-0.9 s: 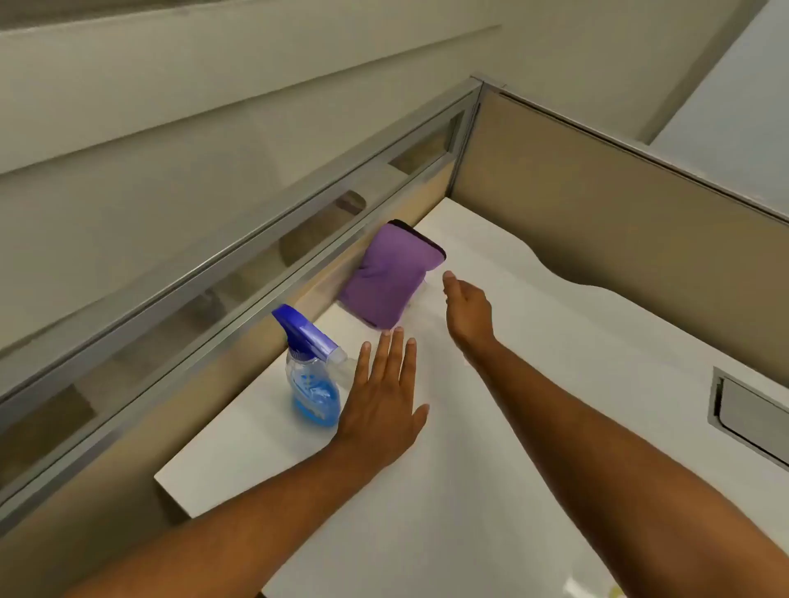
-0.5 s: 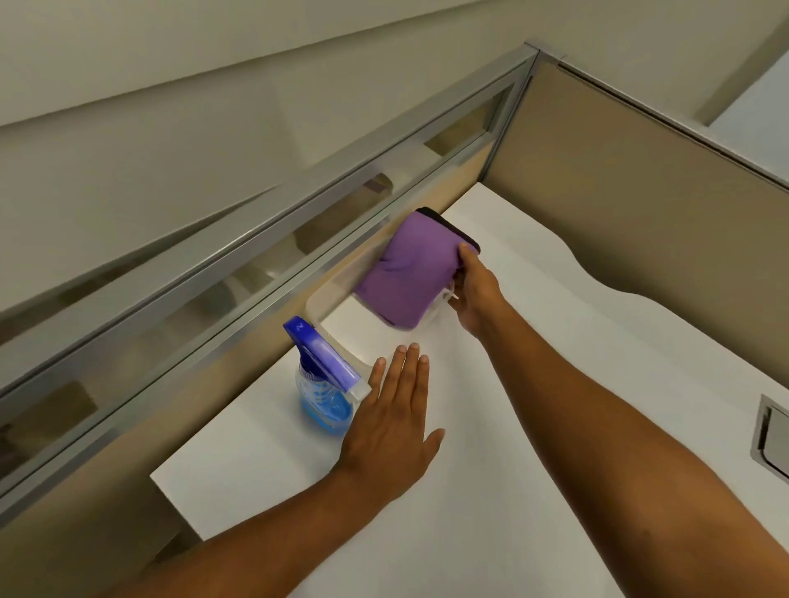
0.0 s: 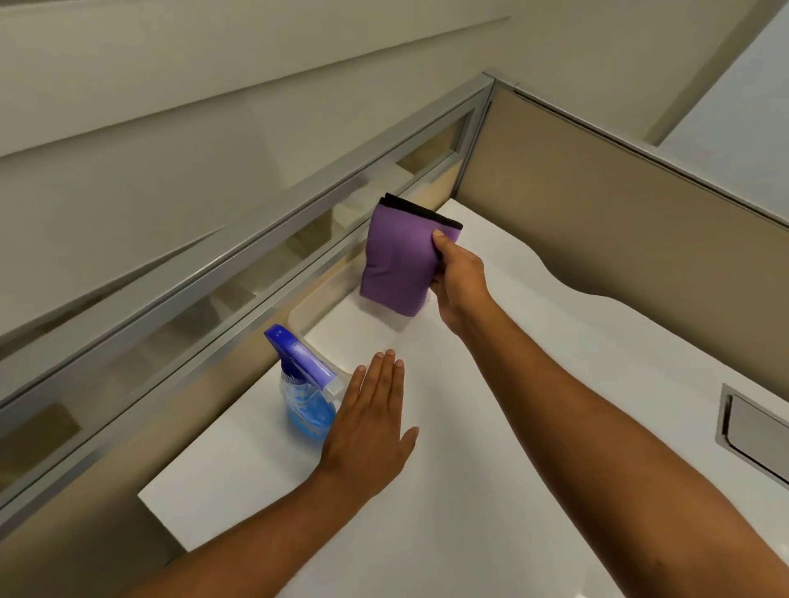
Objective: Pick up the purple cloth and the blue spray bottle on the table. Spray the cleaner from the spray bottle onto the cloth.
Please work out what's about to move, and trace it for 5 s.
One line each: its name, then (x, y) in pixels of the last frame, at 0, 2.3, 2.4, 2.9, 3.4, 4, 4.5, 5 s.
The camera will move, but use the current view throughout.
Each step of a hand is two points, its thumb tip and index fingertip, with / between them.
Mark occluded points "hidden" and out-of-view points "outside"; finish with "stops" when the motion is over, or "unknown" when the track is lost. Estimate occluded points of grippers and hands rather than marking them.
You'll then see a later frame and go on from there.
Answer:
purple cloth with black trim: (406, 255) (506, 447) (502, 451) (542, 477) (629, 499) (658, 506) (649, 495) (660, 499)
blue spray bottle: (304, 388) (306, 396) (305, 394) (321, 400) (445, 484) (486, 566) (498, 585) outside
left hand: (423, 425)/(396, 358) (319, 400)/(297, 360) (317, 397)/(300, 359) (356, 390)/(345, 373) (549, 491)/(531, 456) (635, 561)/(598, 531) (665, 515)/(625, 491) (703, 541)/(664, 525)
right hand: (436, 239)/(430, 243) (575, 371)/(463, 358) (567, 371)/(455, 359) (622, 390)/(473, 370) (746, 445)/(577, 392) (764, 452)/(625, 400) (754, 440)/(630, 397) (753, 437)/(608, 392)

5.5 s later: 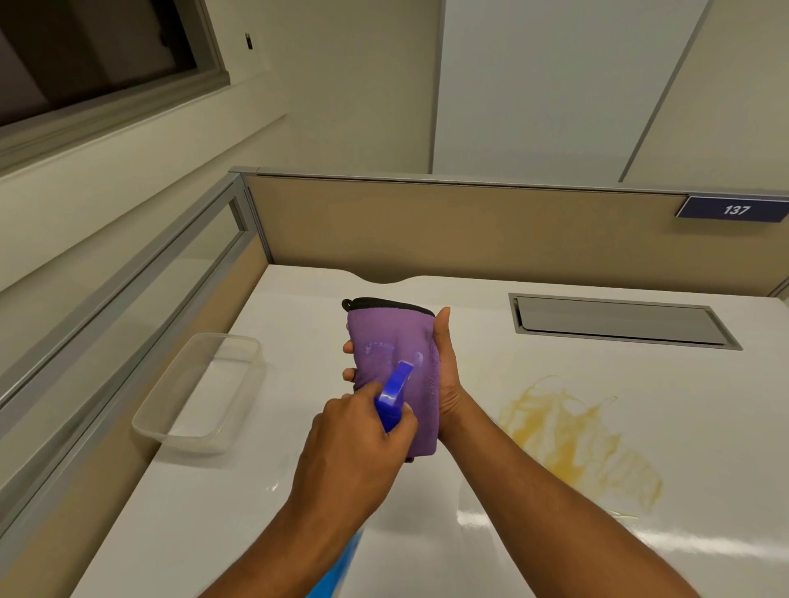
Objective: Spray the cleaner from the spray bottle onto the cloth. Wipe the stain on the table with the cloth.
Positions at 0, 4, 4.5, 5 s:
purple cloth with black trim: (394, 370) hidden (671, 433) (675, 467)
left hand: (409, 399)/(386, 397) (450, 436)/(438, 386) (448, 439)/(436, 386) (444, 439)/(439, 385)

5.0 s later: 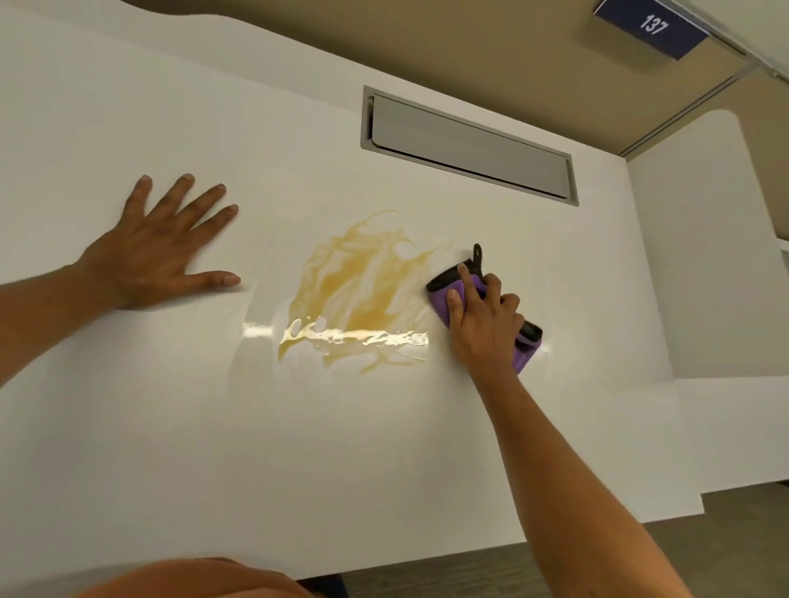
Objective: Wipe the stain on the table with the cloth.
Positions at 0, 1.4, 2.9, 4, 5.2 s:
purple cloth with black trim: (482, 316) (449, 321) (465, 279) (368, 419) (409, 347)
right hand: (458, 294)/(471, 271) (433, 290)/(455, 260) (451, 252)/(460, 232) (341, 392)/(350, 349) (402, 317)/(415, 289)

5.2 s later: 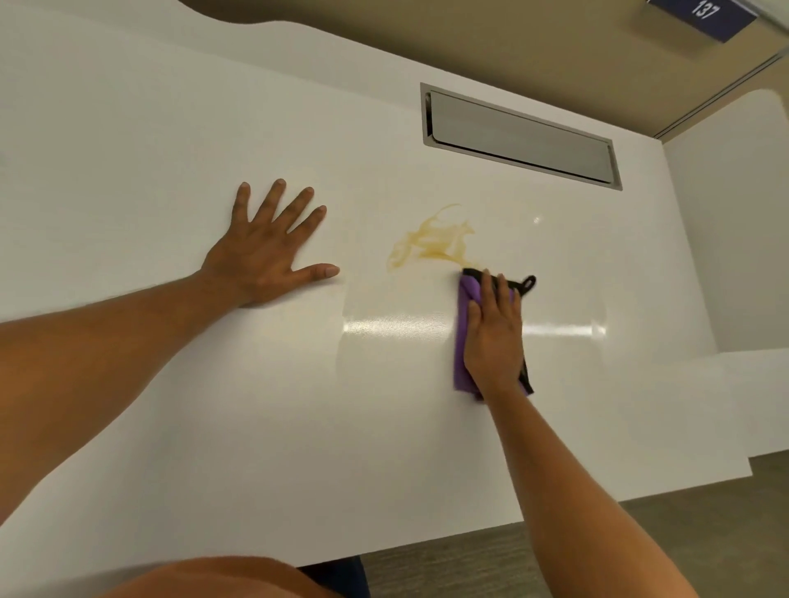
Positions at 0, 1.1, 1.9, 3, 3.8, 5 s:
purple cloth with black trim: (488, 333) (537, 359) (520, 316) (437, 276) (414, 313) (517, 324)
right hand: (481, 306)/(490, 279) (533, 329)/(544, 306) (509, 286)/(516, 262) (413, 249)/(411, 219) (387, 286)/(390, 252) (492, 298)/(493, 272)

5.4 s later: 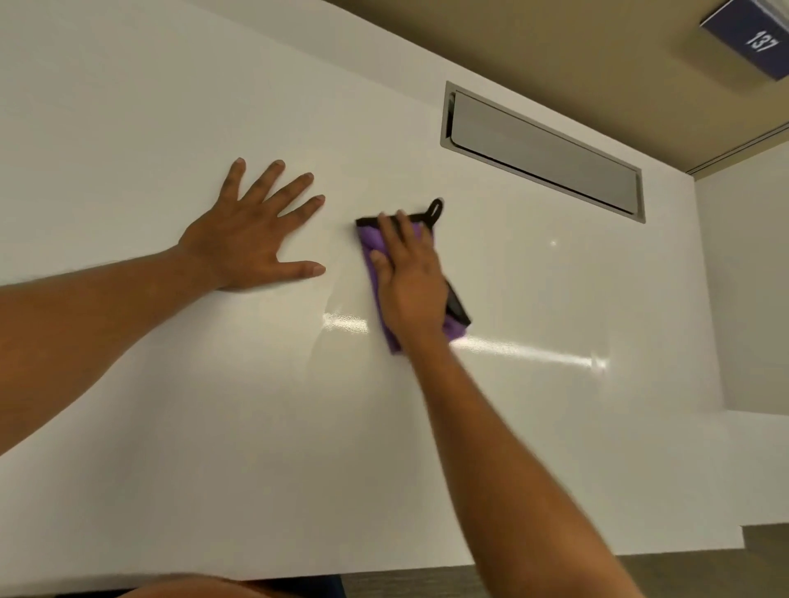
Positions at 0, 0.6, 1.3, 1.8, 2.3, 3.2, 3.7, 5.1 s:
purple cloth with black trim: (407, 284) (421, 281) (470, 391) (361, 404) (508, 305) (506, 273) (460, 414) (397, 346)
left hand: (319, 266)/(318, 191) (317, 249)/(316, 196) (311, 252)/(316, 194) stops
right hand: (381, 253)/(388, 220) (408, 246)/(420, 218) (453, 354)/(464, 324) (328, 381)/(335, 341) (498, 270)/(510, 250) (499, 242)/(509, 224) (443, 381)/(445, 345) (370, 312)/(375, 277)

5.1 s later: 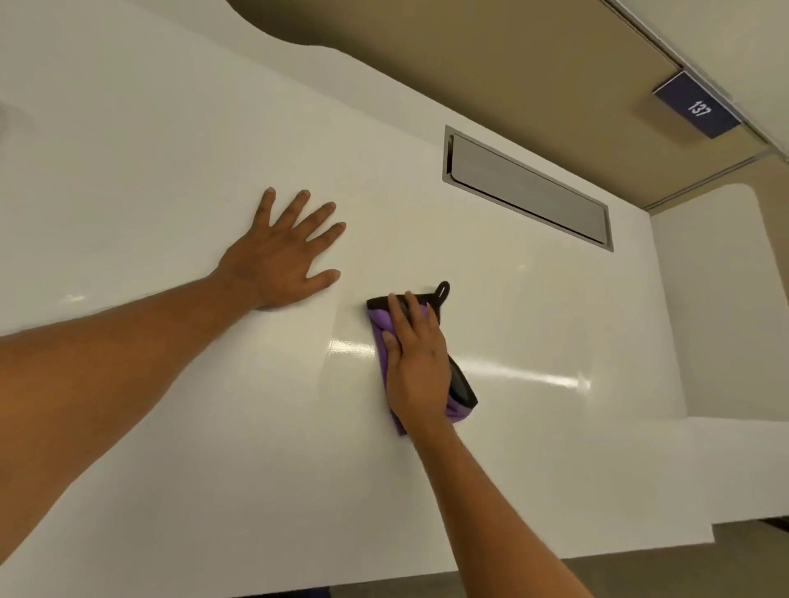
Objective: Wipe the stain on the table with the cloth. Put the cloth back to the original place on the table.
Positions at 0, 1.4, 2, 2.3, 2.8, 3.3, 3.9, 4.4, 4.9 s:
purple cloth with black trim: (417, 361) (500, 346) (390, 335) (383, 417) (415, 399) (407, 344) (87, 282) outside outside
left hand: (337, 270)/(338, 219) (333, 270)/(335, 223) (333, 271)/(335, 225) (333, 265)/(339, 219) (332, 355)/(344, 330) (353, 330)/(390, 336) outside/(72, 237) outside (1, 267)/outside
right hand: (392, 329)/(395, 298) (488, 311)/(495, 291) (362, 307)/(363, 277) (351, 390)/(348, 357) (433, 350)/(425, 333) (447, 267)/(419, 286) (33, 103)/(33, 167) outside outside

